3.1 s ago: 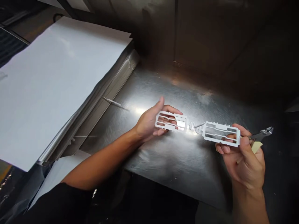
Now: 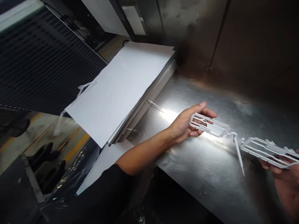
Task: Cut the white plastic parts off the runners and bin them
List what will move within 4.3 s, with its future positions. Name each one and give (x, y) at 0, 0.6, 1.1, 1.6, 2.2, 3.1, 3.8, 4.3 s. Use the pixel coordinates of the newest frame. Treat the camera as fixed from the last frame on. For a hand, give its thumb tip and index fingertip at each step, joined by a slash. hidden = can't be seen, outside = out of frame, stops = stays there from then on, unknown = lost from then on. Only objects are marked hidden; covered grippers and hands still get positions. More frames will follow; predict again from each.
white plastic slotted frame: (209, 125) (208, 121) (212, 119) (240, 163) (282, 154) (271, 148) stops
white plastic slotted frame: hidden hidden (221, 180) (189, 167) (214, 129) (212, 122) stops
white wavy plastic runner: (235, 138) (233, 135) (214, 141) (210, 164) (242, 137) (239, 133) stops
side cutters with pale yellow handles: hidden hidden (264, 168) (275, 159) outside outside outside outside
left hand: (212, 102)/(215, 117) (198, 92)/(214, 115) (220, 114)/(211, 106) (234, 137)/(228, 138) (222, 105)/(217, 123) (205, 98)/(214, 119) (202, 101)/(216, 119) (197, 98)/(218, 118)

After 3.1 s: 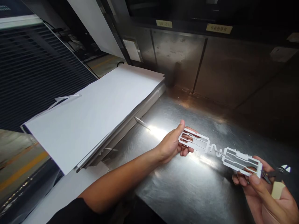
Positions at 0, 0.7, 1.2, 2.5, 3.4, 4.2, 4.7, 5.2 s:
white plastic slotted frame: (242, 163) (242, 164) (242, 163) (244, 163) (246, 162) (256, 162) (266, 163) (262, 153)
white plastic slotted frame: (194, 141) (193, 140) (194, 140) (191, 138) (195, 140) (204, 149) (208, 150) (207, 148)
white wavy plastic runner: (216, 150) (216, 150) (217, 150) (214, 149) (217, 150) (227, 153) (233, 155) (232, 150)
side cutters with pale yellow handles: (278, 177) (282, 180) (282, 178) (290, 184) (274, 181) (244, 175) (229, 172) (231, 172)
left hand: (187, 119)/(196, 137) (185, 120)/(197, 137) (182, 118)/(199, 136) (180, 119)/(193, 135) (186, 118)/(197, 139) (203, 146)/(204, 140) (207, 147)/(209, 141) (202, 146)/(206, 142)
right hand: (249, 174)/(250, 158) (252, 178)/(256, 161) (250, 177)/(255, 161) (262, 176)/(262, 159) (255, 172)/(260, 157) unknown

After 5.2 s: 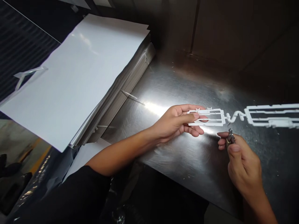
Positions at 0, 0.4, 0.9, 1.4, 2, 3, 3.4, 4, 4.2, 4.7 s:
white plastic slotted frame: (274, 116) (276, 113) (278, 119) (272, 106) (277, 125) (275, 133) (269, 133) (214, 132) (214, 121) (197, 117)
white plastic slotted frame: (206, 117) (212, 129) (213, 134) (208, 121) (209, 123) (210, 126) (209, 126) (176, 147) (176, 144) (177, 151)
white wavy plastic runner: (235, 116) (240, 121) (241, 127) (235, 115) (239, 123) (240, 130) (236, 129) (195, 142) (194, 136) (214, 133)
side cutters with pale yellow handles: (230, 138) (251, 144) (248, 143) (259, 148) (229, 138) (229, 139) (229, 139) (193, 148) (198, 144) (225, 140)
left hand: (201, 115)/(206, 111) (213, 128)/(204, 122) (220, 136)/(205, 128) (212, 124)/(202, 115) (210, 127)/(207, 116) (210, 130)/(209, 119) (210, 129)/(207, 119) (214, 136)/(207, 136) (215, 127)/(202, 128) (216, 131)/(208, 134)
right hand: (231, 141)/(219, 136) (230, 139)/(227, 135) (230, 137)/(226, 141) (237, 138)/(235, 137) (231, 141)/(218, 135) (230, 141)/(219, 145) (229, 142)/(219, 144) (190, 153)/(194, 153) (195, 150)/(197, 148) (223, 144)/(216, 141)

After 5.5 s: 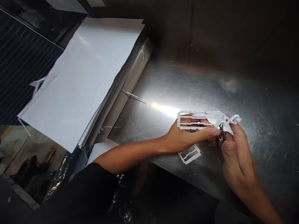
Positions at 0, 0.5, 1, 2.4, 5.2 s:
white plastic slotted frame: (199, 120) (205, 121) (209, 119) (210, 121) (180, 96)
white plastic slotted frame: (190, 154) (192, 152) (185, 146) (186, 148) (166, 133)
white wavy plastic runner: (231, 119) (239, 123) (244, 123) (244, 124) hidden
side cutters with pale yellow handles: (222, 135) (226, 135) (229, 134) (233, 135) hidden
left hand: (231, 138)/(214, 141) (224, 141)/(218, 129) (213, 118)/(206, 114) (220, 123)/(208, 118) (191, 102)/(182, 108)
right hand: (223, 142)/(225, 119) (226, 139)/(233, 116) (230, 138)/(241, 114) (223, 136)/(251, 114) unknown

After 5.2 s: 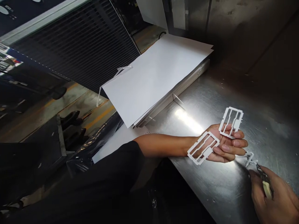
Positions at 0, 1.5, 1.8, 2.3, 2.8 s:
white plastic slotted frame: (231, 123) (239, 126) (239, 124) (235, 121) (236, 120)
white wavy plastic runner: hidden (242, 165) (243, 163) (246, 164) (254, 167)
side cutters with pale yellow handles: hidden (250, 174) (250, 174) (257, 176) (266, 178)
left hand: (238, 131)/(234, 136) (242, 139)/(244, 143) (243, 138)/(247, 145) (238, 128)/(244, 139) (235, 126)/(246, 140)

